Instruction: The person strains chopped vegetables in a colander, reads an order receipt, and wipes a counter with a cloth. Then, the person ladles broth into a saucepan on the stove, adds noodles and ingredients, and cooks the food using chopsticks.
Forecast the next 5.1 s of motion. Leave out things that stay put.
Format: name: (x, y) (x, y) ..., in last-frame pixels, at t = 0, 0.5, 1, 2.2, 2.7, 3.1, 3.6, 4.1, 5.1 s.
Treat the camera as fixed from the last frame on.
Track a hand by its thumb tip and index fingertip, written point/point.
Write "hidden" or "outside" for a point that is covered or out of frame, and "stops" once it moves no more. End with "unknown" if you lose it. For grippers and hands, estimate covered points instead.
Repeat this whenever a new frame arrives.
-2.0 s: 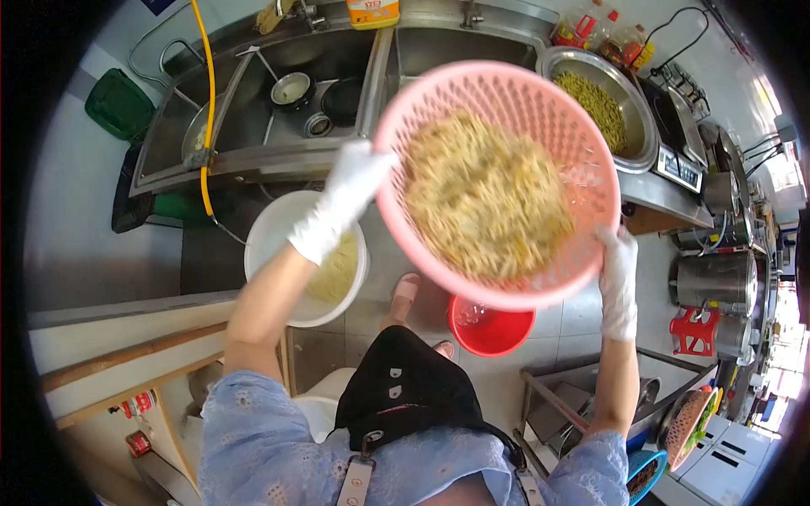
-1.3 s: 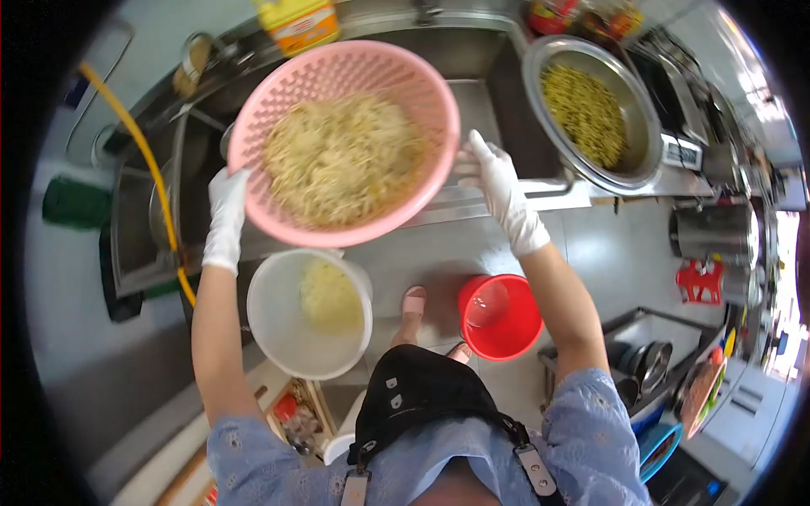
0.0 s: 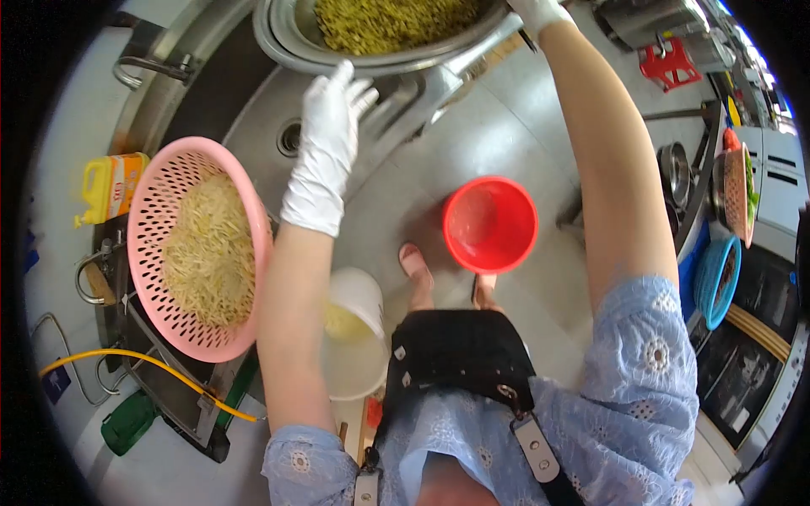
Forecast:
stainless steel colander: (392, 23) outside (539, 40) (490, 233) (488, 236) (488, 232) (486, 235) stops
pile of chopped green beans: (395, 23) outside (534, 39) (491, 229) (484, 232) (487, 226) (485, 232) stops
left hand: (344, 61)/(341, 69) (322, 67)/(331, 66) (331, 81)/(337, 80) (470, 237)/(463, 236) stops
right hand: outside outside (707, 82)/(697, 74) (515, 242)/(516, 234) (478, 237)/(475, 229) (478, 227)/(475, 219) (493, 222)/(493, 207) (491, 226)/(492, 216) (492, 223)/(493, 216)

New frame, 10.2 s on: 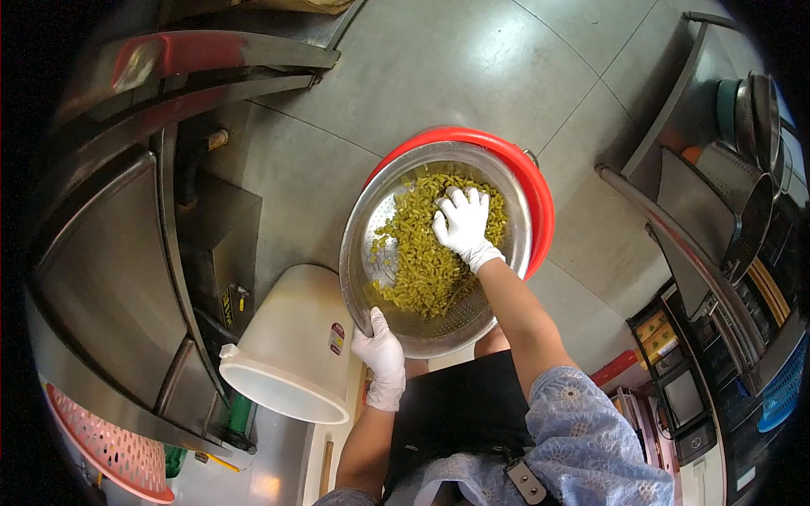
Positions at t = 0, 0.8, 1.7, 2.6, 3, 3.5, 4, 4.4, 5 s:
pile of chopped green beans: (432, 244) (431, 244) (431, 247) (439, 257) (449, 239) (451, 233) (452, 229) (449, 226) (445, 224)
left hand: (374, 307)/(371, 305) (374, 309)/(374, 309) (374, 311)/(373, 309) (353, 250)/(336, 239) (357, 265)/(348, 255) (371, 293)/(362, 280) (383, 310)/(368, 300) (385, 311)/(374, 302) (385, 312)/(377, 307)
right hand: (438, 216)/(440, 203) (439, 216)/(441, 204) (438, 215)/(439, 204) (430, 226)/(437, 211) (421, 318)/(413, 307) (455, 275)/(451, 262) (428, 223)/(453, 192) (434, 216)/(451, 196) (439, 212)/(449, 194)

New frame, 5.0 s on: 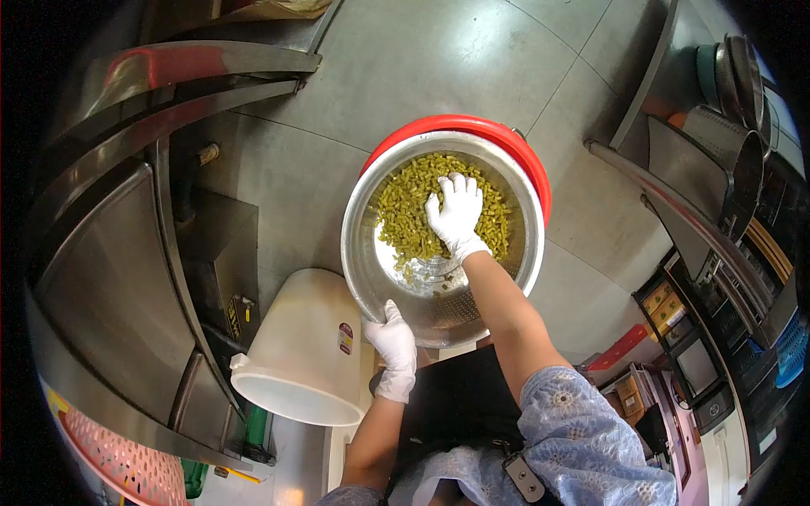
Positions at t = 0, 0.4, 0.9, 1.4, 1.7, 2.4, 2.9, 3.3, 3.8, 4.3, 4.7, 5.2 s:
pile of chopped green beans: (439, 210) (439, 209) (439, 208) (439, 208) (440, 207) (442, 207) (442, 207) (443, 208) (450, 218) (423, 217) (424, 211) (421, 209)
left hand: (389, 302)/(380, 299) (390, 300)/(393, 302) (391, 300)/(394, 302) (391, 301)/(394, 303) (391, 301)/(393, 302) (392, 301)/(393, 302) (392, 302)/(393, 301) (393, 301)/(390, 299) (369, 264)/(359, 254) (380, 299)/(366, 289) (381, 291)/(367, 284) (381, 291)/(368, 284)
right hand: (432, 198)/(440, 180) (433, 195)/(440, 178) (435, 194)/(441, 177) (436, 192)/(442, 177) (437, 191)/(442, 176) (438, 191)/(444, 176) (439, 190)/(445, 177) (438, 191)/(444, 177) (480, 244)/(509, 223) (480, 182)/(487, 184) (444, 183)/(462, 179) (451, 180)/(461, 178)

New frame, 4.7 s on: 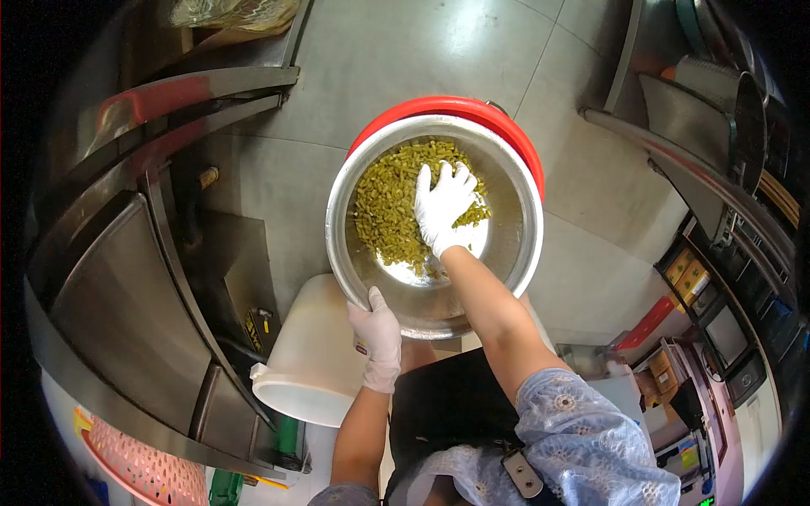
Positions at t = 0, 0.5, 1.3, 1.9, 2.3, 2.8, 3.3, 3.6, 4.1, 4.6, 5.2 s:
right hand: (425, 171)/(444, 164) (434, 167)/(445, 164) (435, 166)/(446, 161) (435, 165)/(445, 159) (435, 166)/(445, 159) (449, 196)/(476, 176) (476, 168)/(482, 165) (436, 182)/(456, 170) (439, 174)/(451, 171) stops

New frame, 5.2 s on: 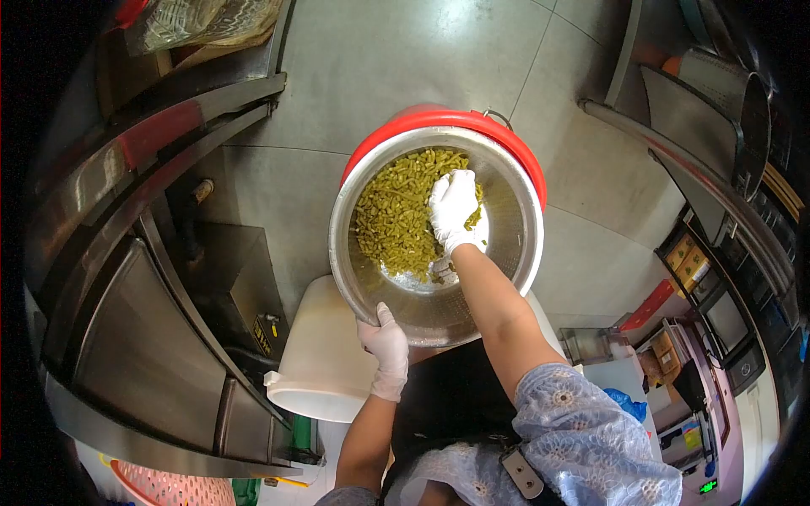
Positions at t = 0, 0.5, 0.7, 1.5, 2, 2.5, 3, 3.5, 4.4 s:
pile of chopped green beans: (408, 210) (409, 210) (408, 210) (408, 210) (408, 209) (411, 216) (413, 220) (422, 226) (422, 219)
right hand: (443, 180)/(449, 177) (443, 179)/(451, 177) (443, 179)/(450, 175) (443, 178)/(449, 174) (442, 177)/(449, 175) (449, 203)/(463, 183) (420, 172)/(432, 161) (386, 254)/(399, 215) (395, 240)/(399, 218)

